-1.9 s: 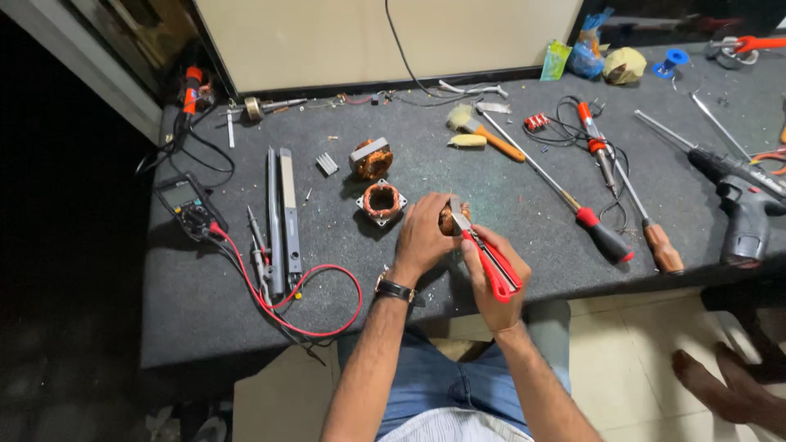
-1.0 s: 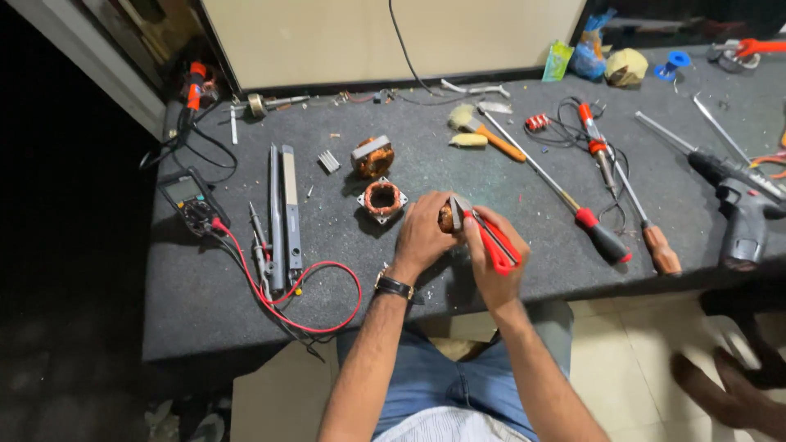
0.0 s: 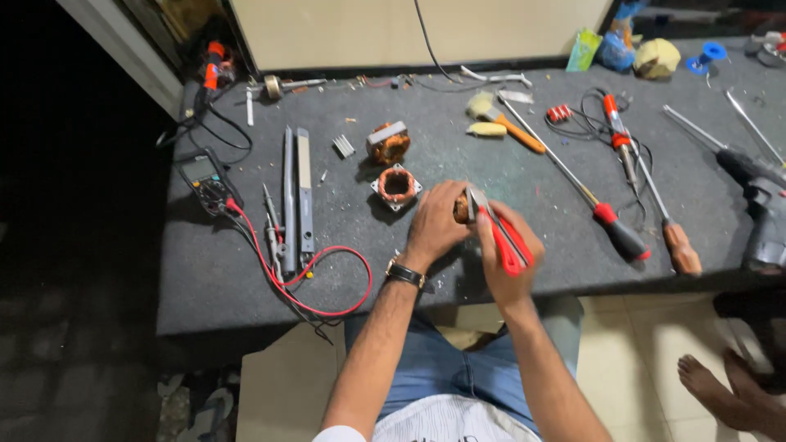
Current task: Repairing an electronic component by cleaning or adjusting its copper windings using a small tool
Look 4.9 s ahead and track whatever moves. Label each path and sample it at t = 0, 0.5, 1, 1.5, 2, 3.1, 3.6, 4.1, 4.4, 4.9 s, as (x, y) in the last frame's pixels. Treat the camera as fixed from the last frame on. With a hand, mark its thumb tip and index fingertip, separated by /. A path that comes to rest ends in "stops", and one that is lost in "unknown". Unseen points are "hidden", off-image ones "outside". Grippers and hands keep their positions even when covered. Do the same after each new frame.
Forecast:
red utility knife: (502, 238) (509, 241) (510, 253) (508, 232) (518, 255) (514, 252) (520, 246) (518, 238) (519, 234) (519, 253)
left hand: (493, 233)/(471, 188) (494, 233)/(474, 190) (495, 234)/(475, 193) (487, 216)/(474, 194) (491, 228)/(478, 191) (485, 229)/(477, 194) (484, 227)/(477, 194) (488, 229)/(479, 195) (485, 225)/(477, 194) (480, 230)/(480, 194)
right hand: (481, 216)/(488, 207) (485, 222)/(491, 211) (488, 235)/(490, 226) (486, 213)/(490, 205) (499, 238)/(504, 224) (493, 236)/(505, 219) (501, 230)/(509, 216) (502, 221)/(509, 207) (501, 218)/(508, 204) (501, 236)/(508, 222)

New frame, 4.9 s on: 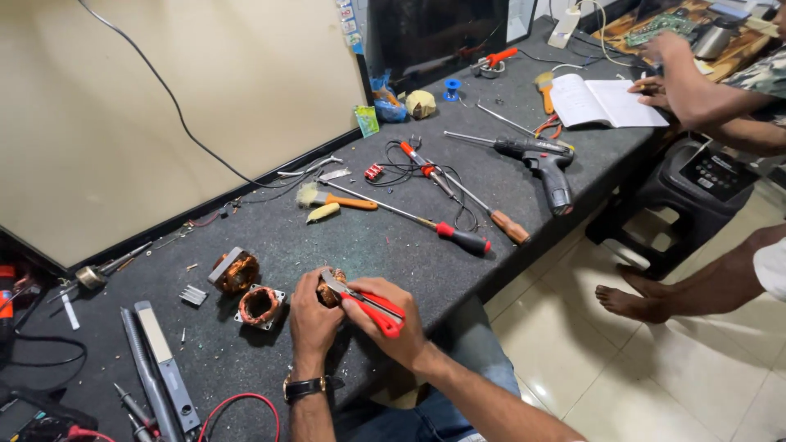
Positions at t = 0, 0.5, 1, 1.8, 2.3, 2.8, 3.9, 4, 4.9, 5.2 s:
red utility knife: (370, 308) (372, 307) (355, 302) (359, 306) (365, 309) (354, 299) (359, 303) (371, 322) (355, 301) (364, 311)
right hand: (346, 304)/(348, 288) (346, 305)/(348, 290) (325, 297)/(327, 285) (330, 302)/(331, 292) (334, 306)/(337, 295) (325, 292)/(328, 282) (331, 299)/(332, 289) (340, 309)/(340, 299) (325, 296)/(328, 287) (334, 305)/(336, 296)

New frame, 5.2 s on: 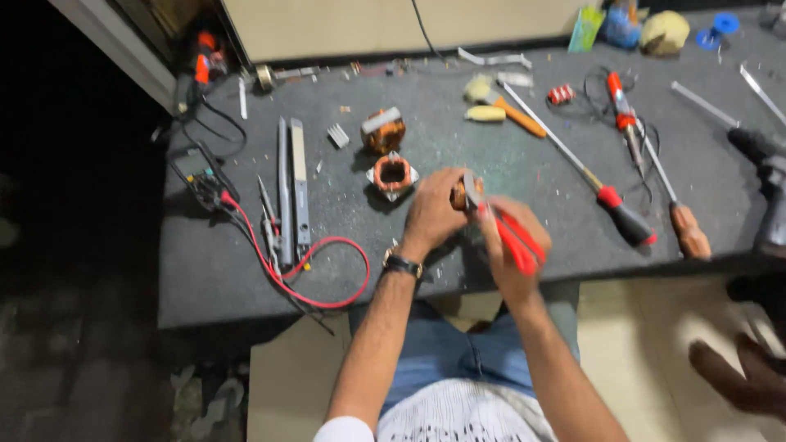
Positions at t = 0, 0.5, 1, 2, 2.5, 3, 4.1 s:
red utility knife: (511, 236) (523, 221) (510, 241) (509, 224) (513, 238) (506, 215) (508, 221)
right hand: (484, 214)/(489, 206) (494, 200)/(498, 199) (483, 220)/(490, 209) (482, 203)/(490, 192) (485, 217)/(492, 207) (483, 193)/(488, 184) (484, 199)/(490, 188)

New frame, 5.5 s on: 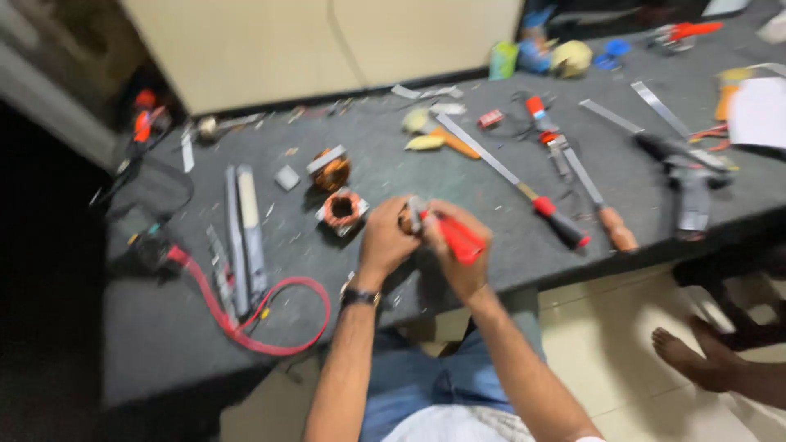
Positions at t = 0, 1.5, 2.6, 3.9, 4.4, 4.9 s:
red utility knife: (452, 235) (466, 250) (449, 260) (447, 235) (448, 260) (445, 236)
left hand: (427, 231)/(418, 202) (443, 235)/(427, 203) (436, 240)/(415, 200) (435, 236)/(413, 198) (438, 241)/(415, 198) (428, 236)/(412, 198)
right hand: (429, 221)/(432, 210) (439, 235)/(442, 225) (425, 244)/(429, 233) (421, 219)/(425, 210) (420, 241)/(425, 231) (421, 222)/(424, 212)

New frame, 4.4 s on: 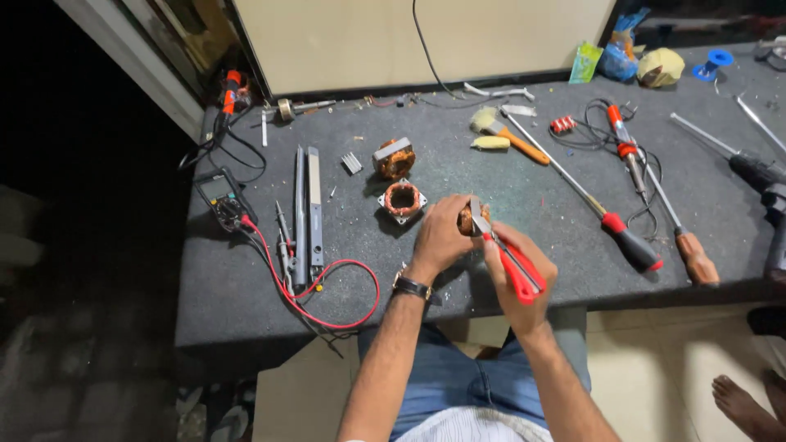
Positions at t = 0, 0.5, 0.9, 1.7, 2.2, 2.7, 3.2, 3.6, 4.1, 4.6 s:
red utility knife: (512, 265) (512, 241) (512, 241) (532, 221) (565, 248) (560, 254) (536, 283) (528, 284) (519, 252) (553, 274)
left hand: (499, 247)/(479, 201) (488, 240)/(476, 200) (494, 244)/(476, 201) (494, 242)/(479, 202) (494, 249)/(489, 202) (497, 254)/(478, 210) (500, 257)/(480, 213) (498, 259)/(480, 215) (500, 254)/(478, 211) (471, 210)/(466, 195)
right hand: (486, 243)/(492, 233) (488, 224)/(492, 214) (488, 220)/(491, 212) (502, 202)/(502, 196) (552, 225)/(550, 225) (550, 232)/(540, 227) (507, 262)/(509, 251) (501, 260)/(501, 252) (494, 229)/(495, 223) (526, 250)/(526, 241)

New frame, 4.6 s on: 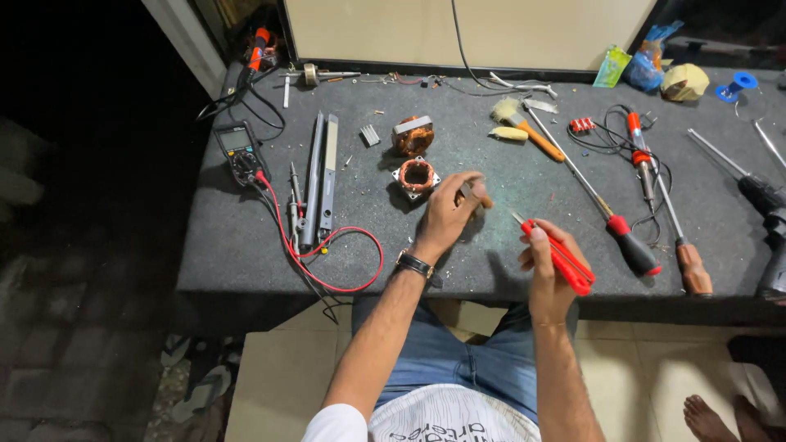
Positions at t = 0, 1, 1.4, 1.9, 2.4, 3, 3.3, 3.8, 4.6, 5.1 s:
red utility knife: (558, 257) (536, 257) (545, 264) (532, 257) (520, 245) (524, 233) stops
copper-wound motor stator: (472, 196) (487, 202) stops
left hand: (485, 188)/(482, 174) (507, 233)/(487, 191) stops
right hand: (535, 230)/(536, 223) (509, 233)/(515, 223) (519, 237)/(523, 229) (507, 232)/(511, 224) (502, 219)/(506, 211) (499, 209)/(503, 202) (503, 206)/(504, 199) (506, 217)/(508, 209) (509, 206)/(510, 203) (505, 214)/(508, 207)

